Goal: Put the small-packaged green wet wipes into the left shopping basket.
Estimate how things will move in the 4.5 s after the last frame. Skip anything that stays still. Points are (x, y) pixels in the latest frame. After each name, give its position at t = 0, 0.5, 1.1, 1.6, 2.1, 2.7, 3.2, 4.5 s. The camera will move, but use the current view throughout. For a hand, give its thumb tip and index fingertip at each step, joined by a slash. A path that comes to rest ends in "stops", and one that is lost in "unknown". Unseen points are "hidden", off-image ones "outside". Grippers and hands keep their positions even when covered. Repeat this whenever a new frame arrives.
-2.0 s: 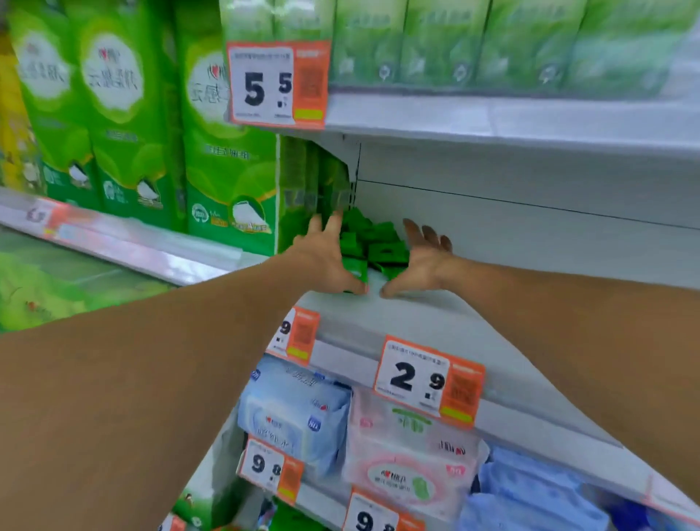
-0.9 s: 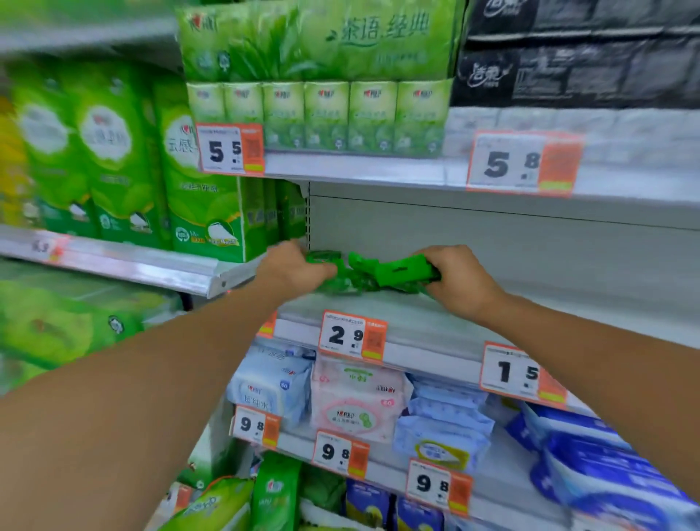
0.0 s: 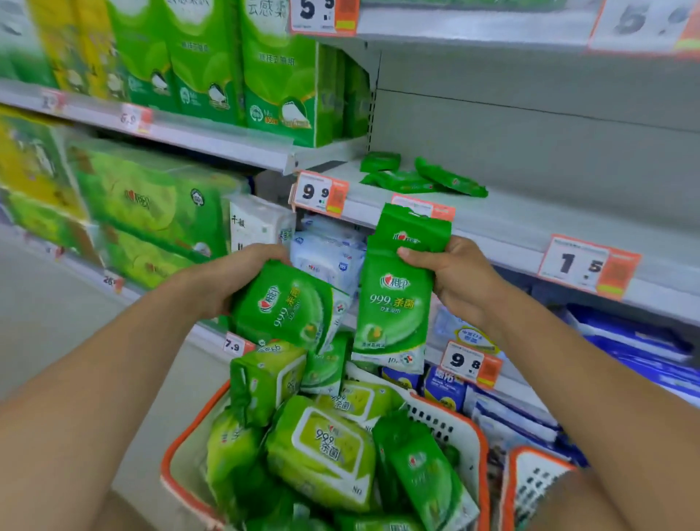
small green wet wipe packs: (288, 308) (320, 433) (298, 502) stops
small green wet wipe packs: (398, 290) (422, 401) (371, 438) hidden hidden hidden hidden hidden
small green wet wipe pack: (381, 163) (381, 163) (381, 163) (386, 149) (391, 161) (400, 133) (315, 276) (329, 485)
small green wet wipe packs: (427, 181) (427, 181) (427, 181) (419, 180) (442, 184) (495, 157) (425, 263) (378, 360)
left hand: (294, 266)/(291, 282) (347, 395)/(330, 413) (343, 299)/(335, 312) (379, 157)/(379, 132) (386, 167)/(376, 169) (364, 136)/(385, 132) (263, 249)/(266, 242) (349, 336)/(364, 330)
right hand: (399, 255)/(395, 239) (393, 354)/(380, 352) (398, 343)/(406, 336) (439, 200)/(424, 154) (429, 186)/(434, 178) (478, 116)/(479, 159) (421, 219)/(391, 249) (383, 320)/(381, 320)

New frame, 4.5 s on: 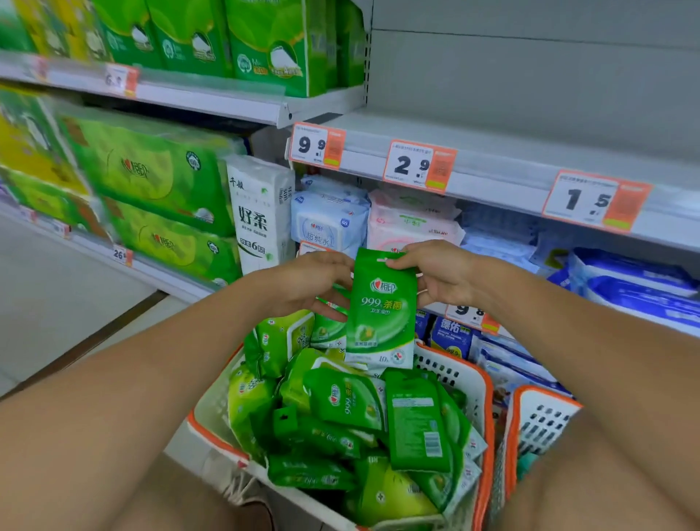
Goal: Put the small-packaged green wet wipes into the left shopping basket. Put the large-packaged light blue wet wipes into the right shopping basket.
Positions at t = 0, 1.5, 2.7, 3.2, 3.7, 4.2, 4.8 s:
small green wet wipe packs: (383, 309) (355, 376) hidden hidden hidden hidden hidden
white and orange basket of green packs: (345, 427) (304, 419) (329, 349) stops
white and orange basket of light blue packs: (536, 438) (536, 438) outside outside outside stops
left hand: (352, 284)/(367, 278) (454, 504)/(421, 425) (545, 492)/(510, 445) (498, 430)/(486, 417) outside/(654, 519) outside outside
right hand: (385, 268)/(384, 268) (453, 430)/(451, 435) outside outside outside outside outside

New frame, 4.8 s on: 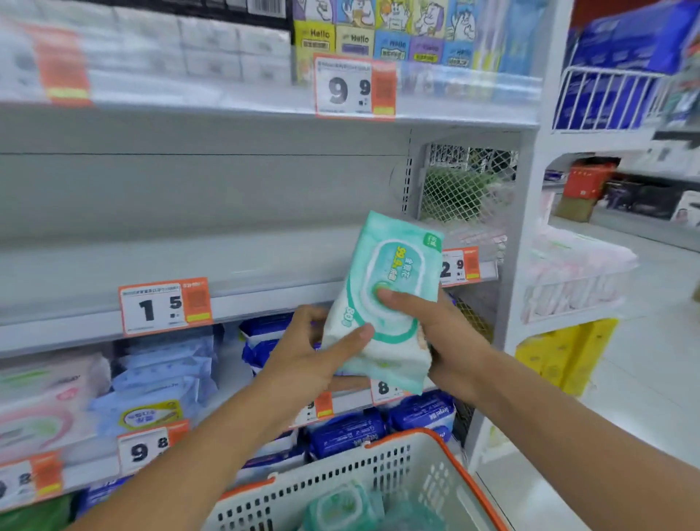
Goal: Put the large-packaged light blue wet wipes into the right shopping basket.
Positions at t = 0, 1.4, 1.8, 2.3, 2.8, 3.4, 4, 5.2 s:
large light blue wet wipe pack: (386, 301) (377, 200) stops
large light blue wet wipe pack: outside outside outside outside outside (403, 229) (395, 217) hidden
left hand: (369, 326)/(350, 324) (347, 246)/(329, 235) (342, 459)/(333, 446) outside (291, 480)/(301, 501) (362, 277)/(350, 208) (366, 247)/(356, 228) outside/(335, 508)
right hand: (376, 301)/(375, 277) (399, 204)/(383, 176) (349, 457)/(364, 460) outside (379, 530)/outside (422, 259)/(447, 180) (387, 234)/(380, 188) (387, 497)/(396, 476)

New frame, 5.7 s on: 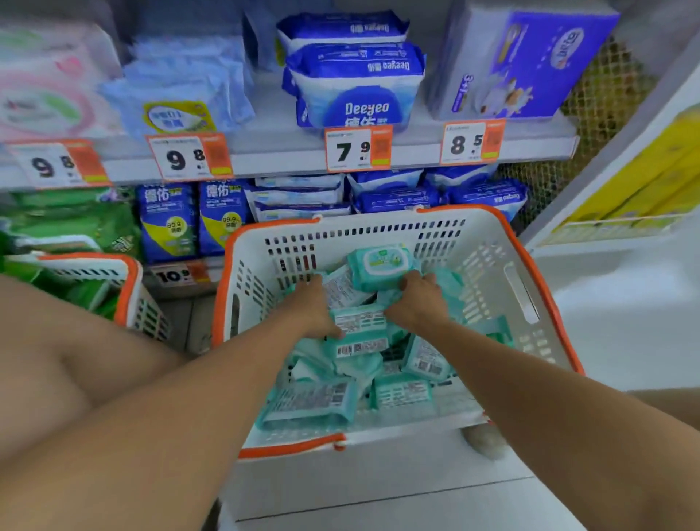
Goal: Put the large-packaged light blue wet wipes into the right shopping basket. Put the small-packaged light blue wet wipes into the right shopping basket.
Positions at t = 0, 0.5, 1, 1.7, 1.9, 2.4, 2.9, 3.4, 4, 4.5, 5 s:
large light blue wet wipe pack: (328, 363) (328, 363) (328, 363) (327, 362) (327, 361) (336, 359) (351, 304) outside outside outside hidden
small flat light blue wipe pack: (342, 287) (348, 299) (344, 258) (337, 346) stops
left hand: (350, 340)/(323, 279) (345, 305)/(335, 300) (337, 280)/(327, 266) (323, 343)/(310, 317) (323, 346)/(312, 329) (317, 361)/(313, 323) (327, 165)/(337, 209) outside outside outside (472, 135)/(469, 126)
right hand: (388, 313)/(406, 286) (386, 264)/(404, 276) (391, 261)/(420, 284) (392, 310)/(407, 313) (362, 303)/(372, 311) (373, 401)/(382, 356) (403, 293)/(409, 271) outside outside outside outside

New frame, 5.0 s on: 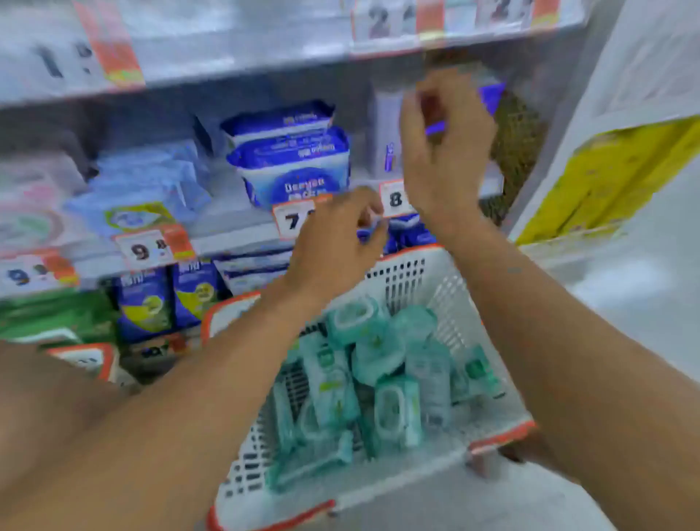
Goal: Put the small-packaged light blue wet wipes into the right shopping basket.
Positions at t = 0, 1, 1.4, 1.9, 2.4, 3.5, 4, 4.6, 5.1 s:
small light blue wipe pack with white lid: (355, 320) (355, 320) (355, 320) (304, 343) (297, 322) (212, 332) (214, 322) (187, 141) outside
small light blue wipe pack with white lid: (397, 411) (339, 381) (293, 373) (267, 375) (263, 366) (205, 328) (197, 321) (140, 130) outside
small light blue wipe pack with white lid: hidden (243, 388) (243, 388) (243, 388) (243, 388) (264, 356) (261, 353) (259, 112) outside
left hand: (382, 206)/(380, 197) (348, 396)/(337, 370) (299, 368)/(266, 357) (275, 369)/(243, 362) (257, 357)/(243, 347) (244, 329)/(202, 312) (237, 317)/(198, 310) (227, 154)/(150, 99) outside
right hand: (421, 77)/(422, 94) (338, 349)/(339, 346) (361, 383)/(390, 338) (313, 355)/(326, 319) (314, 348)/(317, 310) (283, 369)/(303, 327) (285, 360)/(289, 343) (353, 128)/(331, 123) outside

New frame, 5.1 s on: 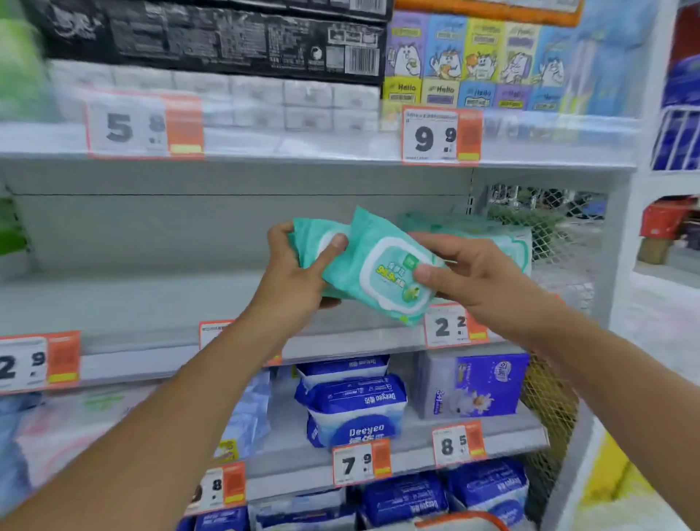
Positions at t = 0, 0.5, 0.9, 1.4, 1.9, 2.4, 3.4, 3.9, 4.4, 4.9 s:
small light blue wipe pack with white lid: (326, 250) (345, 271) (355, 258) (365, 244) (359, 241) hidden hidden hidden hidden hidden
small light blue wipe pack with white lid: (304, 241) (329, 270) hidden hidden hidden hidden hidden hidden hidden hidden
small light blue wipe pack with white lid: (386, 267) (379, 285) (371, 273) (383, 257) (381, 253) (387, 304) hidden hidden hidden hidden
left hand: (336, 234)/(309, 228) (332, 312)/(314, 253) (348, 289)/(346, 275) (346, 288)/(342, 273) (346, 289)/(344, 276) (397, 402)/(395, 408) outside outside outside outside
right hand: (418, 273)/(397, 244) (385, 296)/(374, 248) (369, 291)/(348, 236) (391, 272)/(379, 228) (397, 269)/(376, 228) (432, 415)/(431, 421) outside outside outside outside

